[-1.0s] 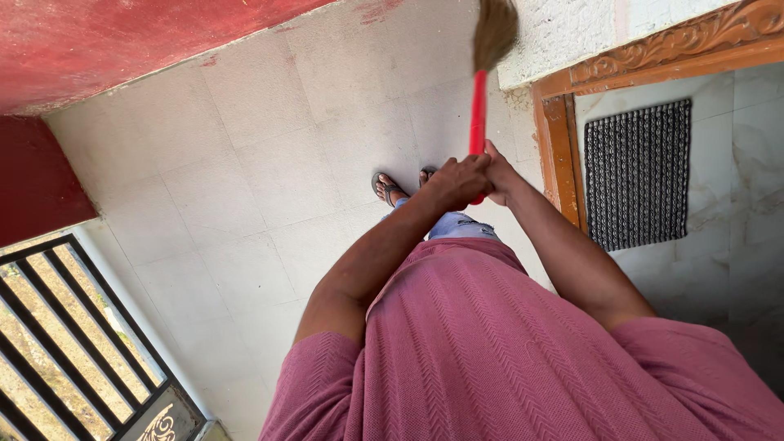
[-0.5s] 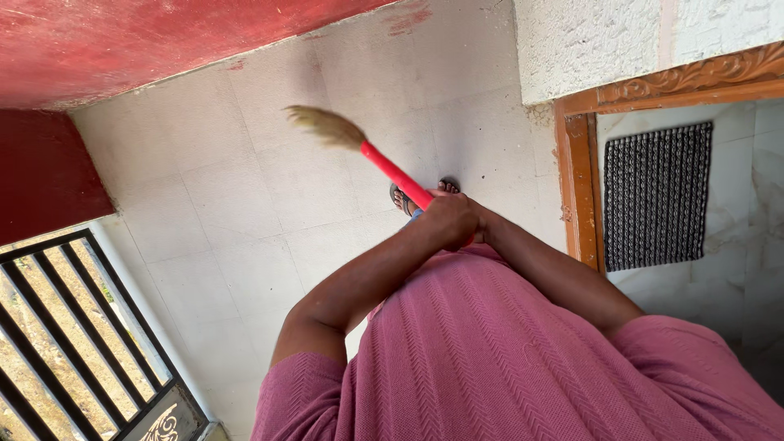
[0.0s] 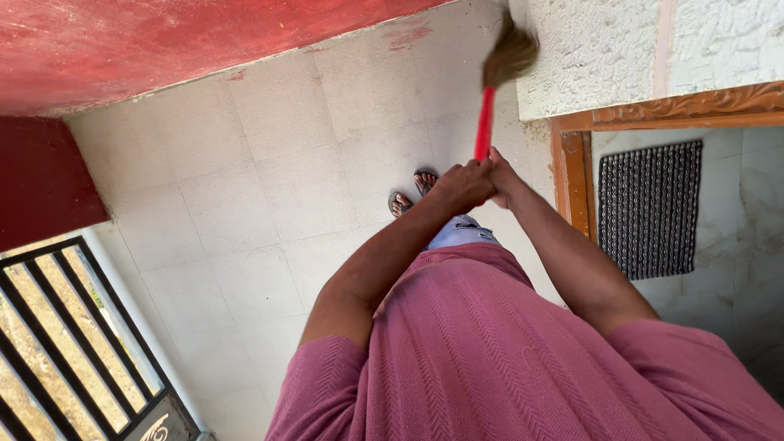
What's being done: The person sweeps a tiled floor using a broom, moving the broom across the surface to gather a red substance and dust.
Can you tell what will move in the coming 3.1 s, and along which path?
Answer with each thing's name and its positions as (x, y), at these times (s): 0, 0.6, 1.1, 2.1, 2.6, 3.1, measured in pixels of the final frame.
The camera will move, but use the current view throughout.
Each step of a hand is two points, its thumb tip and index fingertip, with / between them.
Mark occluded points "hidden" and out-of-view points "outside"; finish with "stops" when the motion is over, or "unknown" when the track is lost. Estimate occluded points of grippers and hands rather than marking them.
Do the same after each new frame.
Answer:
grass broom with red handle: (488, 99) (366, 129) (366, 178) (302, 283) (324, 276) (307, 314)
left hand: (479, 196)/(483, 195) (462, 219)/(464, 210) (413, 237)/(425, 224) (369, 321)/(365, 308) (396, 349)/(394, 333) (380, 347)/(371, 336)
right hand: (478, 158)/(477, 147) (432, 186)/(422, 181) (399, 203)/(398, 211) (351, 294)/(352, 298) (377, 310)/(376, 307) (349, 331)/(347, 324)

